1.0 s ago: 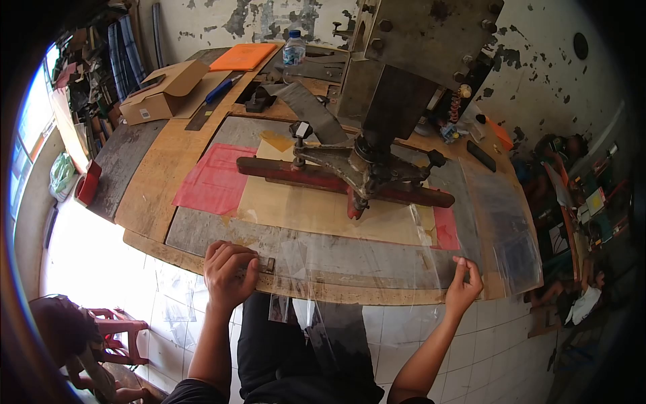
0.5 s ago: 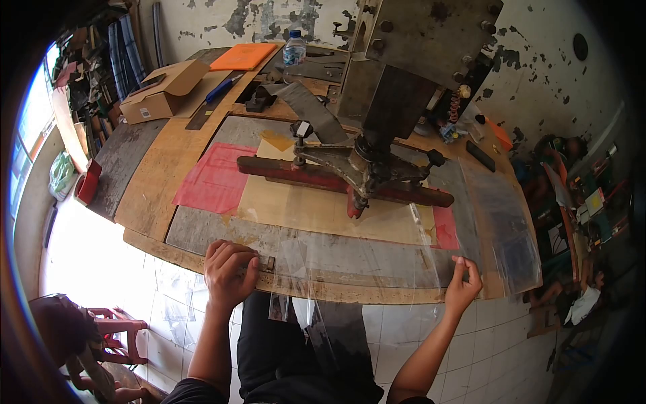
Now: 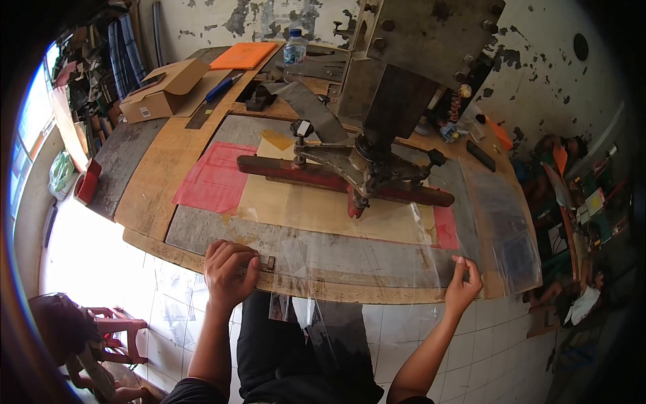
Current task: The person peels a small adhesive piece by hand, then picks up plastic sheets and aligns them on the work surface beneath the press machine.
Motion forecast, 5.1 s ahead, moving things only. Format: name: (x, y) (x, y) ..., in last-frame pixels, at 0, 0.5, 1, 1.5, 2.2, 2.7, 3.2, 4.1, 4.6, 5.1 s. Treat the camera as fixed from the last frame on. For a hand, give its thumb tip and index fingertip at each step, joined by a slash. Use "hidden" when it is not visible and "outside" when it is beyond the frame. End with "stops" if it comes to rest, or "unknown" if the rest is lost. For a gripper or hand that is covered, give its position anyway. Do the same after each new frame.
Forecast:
clear plastic sheet: (355, 260) (355, 260) (355, 260) (355, 260) (355, 262) (348, 260) (344, 265) (350, 277) (349, 276) (346, 272)
left hand: (255, 256)/(253, 259) (255, 257)/(253, 259) (255, 257)/(253, 259) (254, 258)/(252, 260) (255, 262)/(251, 262) (256, 262)/(251, 261) (258, 243)/(253, 233) (285, 252)/(278, 229) (279, 251)/(275, 250) (269, 244)/(268, 246)
right hand: (462, 258)/(457, 259) (461, 259)/(458, 259) (462, 258)/(458, 258) (462, 258)/(458, 259) (436, 253)/(435, 246) (414, 246)/(419, 227) (427, 280)/(429, 269) (416, 297)/(430, 262) (410, 282)/(427, 250) (413, 280)/(431, 247)

